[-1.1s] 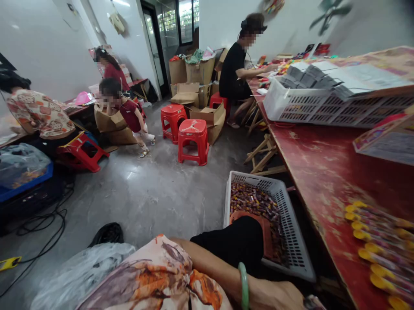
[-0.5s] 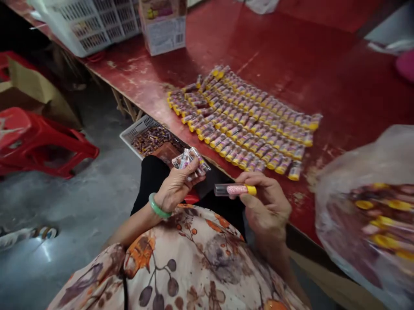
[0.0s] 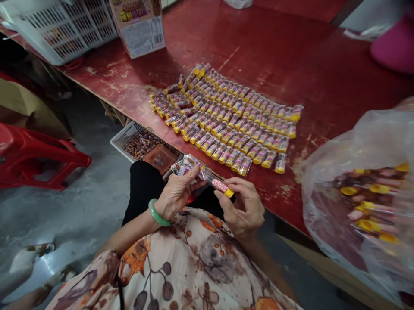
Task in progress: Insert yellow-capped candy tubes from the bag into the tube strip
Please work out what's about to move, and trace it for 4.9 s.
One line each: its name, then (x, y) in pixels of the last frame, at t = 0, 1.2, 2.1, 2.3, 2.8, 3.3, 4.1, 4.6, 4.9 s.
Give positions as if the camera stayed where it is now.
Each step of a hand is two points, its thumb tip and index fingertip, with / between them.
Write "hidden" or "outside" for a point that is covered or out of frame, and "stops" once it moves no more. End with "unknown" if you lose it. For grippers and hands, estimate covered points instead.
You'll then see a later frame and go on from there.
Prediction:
stack of clear printed wrappers: (184, 167) (207, 178) (218, 177) (223, 178) (228, 185) (225, 185) (222, 182) (228, 177) (258, 184)
yellow-capped candy tube: (218, 184) (222, 178) (229, 180) (235, 183) (239, 193) (236, 192) (234, 187) (237, 183) (261, 181)
left hand: (202, 167)/(198, 165) (229, 190)/(226, 182) (238, 187)/(232, 185) (243, 190)/(238, 188) (246, 199)/(240, 191) (242, 199)/(236, 192) (242, 194)/(238, 192) (246, 188)/(240, 187) (274, 190)/(266, 189)
right hand: (218, 192)/(229, 187) (233, 194)/(235, 186) (248, 197)/(247, 192) (244, 202)/(251, 185) (245, 204)/(251, 179) (242, 204)/(249, 178) (247, 203)/(246, 199) (244, 201)/(254, 186) (272, 198)/(277, 190)

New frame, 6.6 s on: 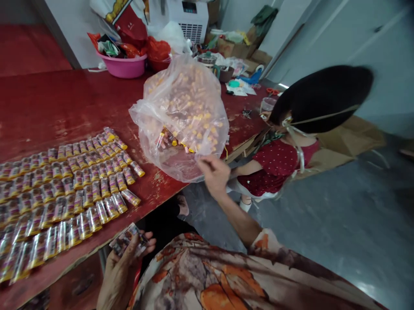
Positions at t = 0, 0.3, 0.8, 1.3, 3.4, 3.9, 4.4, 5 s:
stack of clear printed wrappers: (128, 240) (143, 236) (143, 229) (148, 223) hidden (168, 217) (164, 219) (159, 222)
yellow string: (226, 152) (226, 152) (238, 134) (249, 131) stops
beige strap: (322, 116) (322, 116) (322, 116) (322, 116) (403, 173) hidden hidden hidden
left hand: (144, 236)/(144, 233) (156, 234)/(155, 231) (157, 226)/(155, 225) (161, 221)/(160, 221) unknown
right hand: (201, 161)/(198, 161) (231, 133)/(231, 133) (242, 118)/(242, 120) (260, 125)/(259, 127) outside unknown

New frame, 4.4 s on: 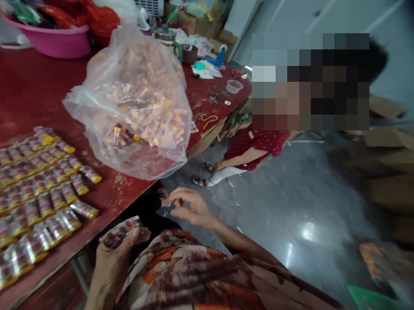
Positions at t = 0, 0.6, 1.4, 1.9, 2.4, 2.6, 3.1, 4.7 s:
stack of clear printed wrappers: (116, 234) (110, 239) (102, 243) (110, 235) (107, 234) (109, 230) (125, 230) (98, 238)
yellow-capped candy tube: hidden hidden hidden hidden (150, 168) (157, 220) (158, 242) (152, 237)
right hand: (174, 207)/(174, 203) (153, 167)/(152, 171) (151, 144)/(148, 143) (152, 141)/(147, 141) (142, 170)/(138, 163) (145, 212)/(149, 210) (144, 244)/(142, 242) (144, 238)/(144, 234)

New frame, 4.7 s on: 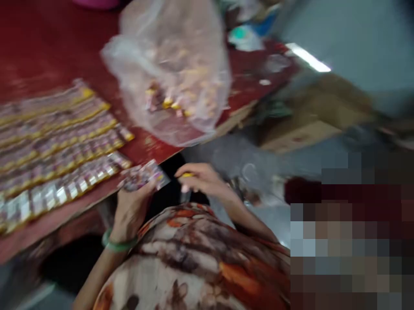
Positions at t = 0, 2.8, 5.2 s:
stack of clear printed wrappers: (142, 177) outside outside
yellow-capped candy tube: (186, 186) outside outside
left hand: (159, 182)/(150, 175) outside outside
right hand: (180, 185)/(177, 183) outside outside

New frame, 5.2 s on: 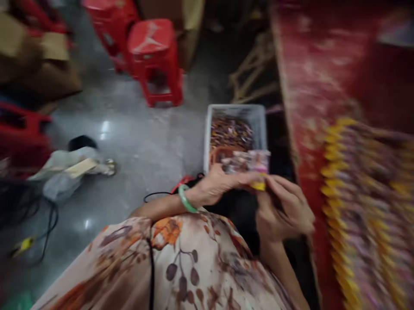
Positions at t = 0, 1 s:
stack of clear printed wrappers: (239, 162) (332, 245)
yellow-capped candy tube: (259, 171) (366, 267)
left hand: (269, 181)/(264, 172) (366, 283)/(349, 259)
right hand: (263, 187)/(266, 181) (355, 286)/(371, 291)

